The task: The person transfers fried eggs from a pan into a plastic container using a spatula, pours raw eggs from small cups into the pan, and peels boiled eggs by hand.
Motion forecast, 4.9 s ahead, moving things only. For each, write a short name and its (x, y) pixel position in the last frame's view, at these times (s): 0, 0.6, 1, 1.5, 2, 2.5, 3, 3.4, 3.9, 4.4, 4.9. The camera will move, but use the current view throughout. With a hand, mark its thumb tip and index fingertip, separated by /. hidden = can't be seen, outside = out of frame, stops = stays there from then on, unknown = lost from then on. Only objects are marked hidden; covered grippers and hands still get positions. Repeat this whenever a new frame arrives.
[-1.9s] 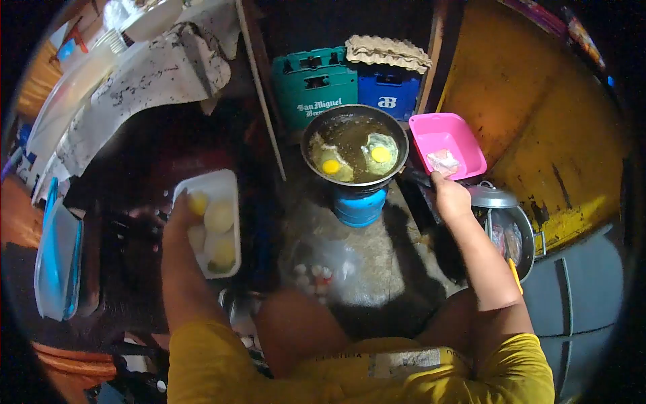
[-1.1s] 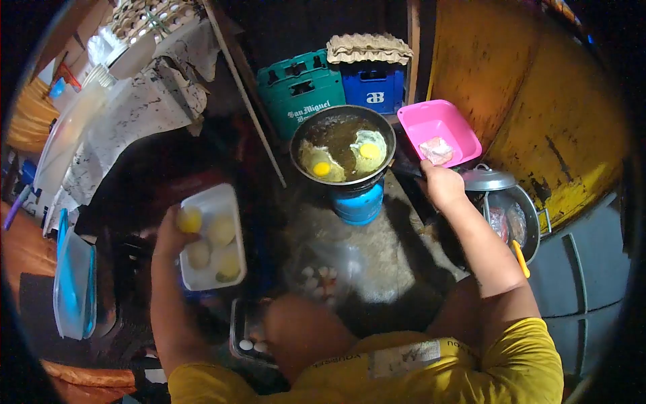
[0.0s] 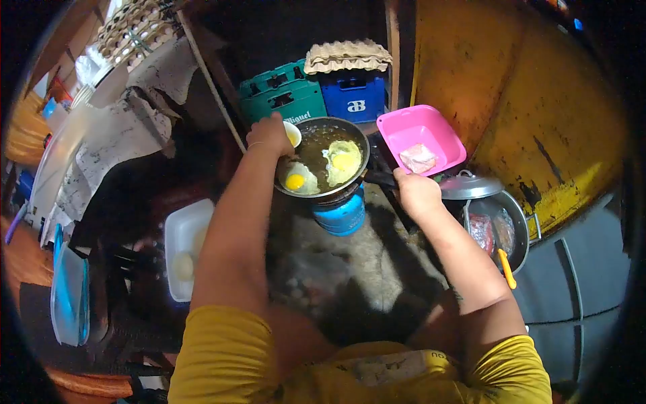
small white cup: (289, 134) (292, 127) (288, 111) (283, 87) (252, 189) (175, 236) (184, 228) (183, 234) stops
left hand: (291, 154)/(278, 123) (285, 116)/(283, 114) (290, 103)/(289, 97) (283, 93)/(279, 72) (268, 203)/(235, 184) (188, 238)/(162, 237) (193, 226)/(172, 230) (199, 263)/(182, 258) (242, 283)/(226, 273) (263, 277)/(251, 269) (270, 275)/(260, 267)

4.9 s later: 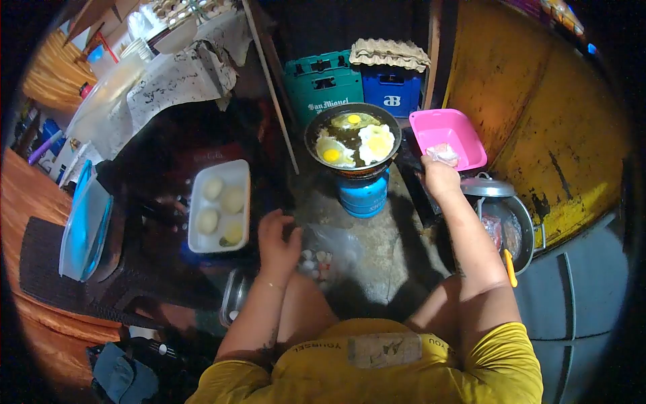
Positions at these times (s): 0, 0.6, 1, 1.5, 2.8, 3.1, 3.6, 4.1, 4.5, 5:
white egg: hidden hidden hidden hidden hidden hidden (238, 285) (245, 289) (242, 267) (232, 235)
white egg: (234, 315) (234, 315) (234, 315) (234, 315) (234, 315) (234, 315) (234, 315) (233, 316) (205, 277) (201, 234)
left hand: (296, 231)/(289, 220) (299, 233)/(293, 223) (300, 234)/(293, 224) (296, 231)/(289, 220) (258, 322)/(257, 317) (259, 317)/(252, 314) (224, 289)/(211, 272) (251, 318)/(249, 311) (212, 279)/(192, 268) (192, 237)/(194, 227)
right hand: (424, 173)/(426, 166) (425, 175)/(428, 166) (424, 174)/(428, 165) (419, 177)/(431, 162) (322, 252)/(314, 243) (296, 268)/(289, 259) (225, 261)/(223, 272) (237, 286)/(234, 280) (240, 253)/(234, 256) (230, 221)/(223, 226)

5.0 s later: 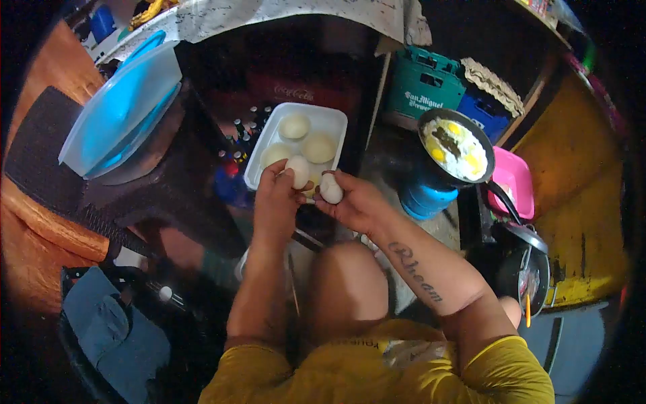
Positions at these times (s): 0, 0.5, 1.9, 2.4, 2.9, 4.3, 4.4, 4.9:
white egg: (330, 188) (313, 136) hidden (375, 181) (346, 194) (327, 213) (325, 209) (303, 161)
white egg: (297, 172) (282, 136) (288, 111) (356, 186) hidden hidden hidden hidden
white egg: hidden hidden hidden hidden hidden (310, 209) (296, 197) (280, 148)
left hand: (289, 171)/(288, 160) (293, 133)/(286, 127) (279, 124)/(280, 115) (354, 188)/(348, 169) (333, 180)/(329, 170) (313, 220)/(304, 184) (302, 207)/(289, 176) (276, 148)/(286, 141)
right hand: (336, 171)/(322, 173) (307, 137)/(305, 127) (307, 117)/(298, 100) (372, 190)/(376, 165) (339, 198)/(337, 180) (330, 197)/(314, 198) (333, 193)/(317, 195) (278, 146)/(285, 146)

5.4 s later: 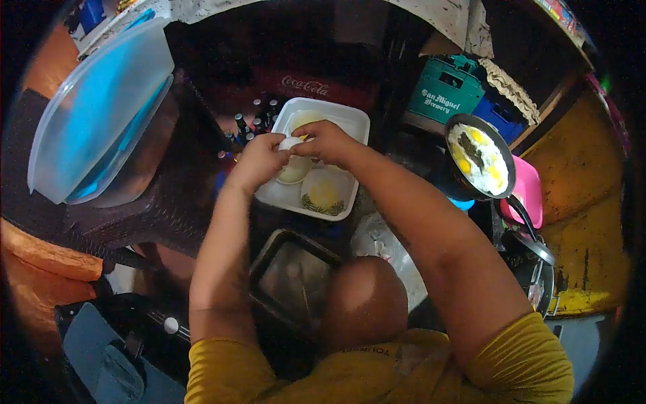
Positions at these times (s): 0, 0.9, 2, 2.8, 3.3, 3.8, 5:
white egg: (291, 145) (298, 150) (266, 148) hidden hidden hidden hidden
white egg: hidden hidden (302, 270) hidden hidden hidden (402, 222)
left hand: (288, 155)/(290, 143) (301, 165)/(287, 144) (263, 156)/(263, 142) (349, 227)/(340, 211) (290, 275)/(282, 260) (303, 272)/(299, 265) (402, 239)/(413, 209)
right hand: (292, 154)/(292, 138) (297, 163)/(295, 143) (297, 154)/(297, 130) (414, 256)/(411, 235) (415, 261)/(419, 251) (395, 255)/(396, 254) (407, 198)/(382, 205)

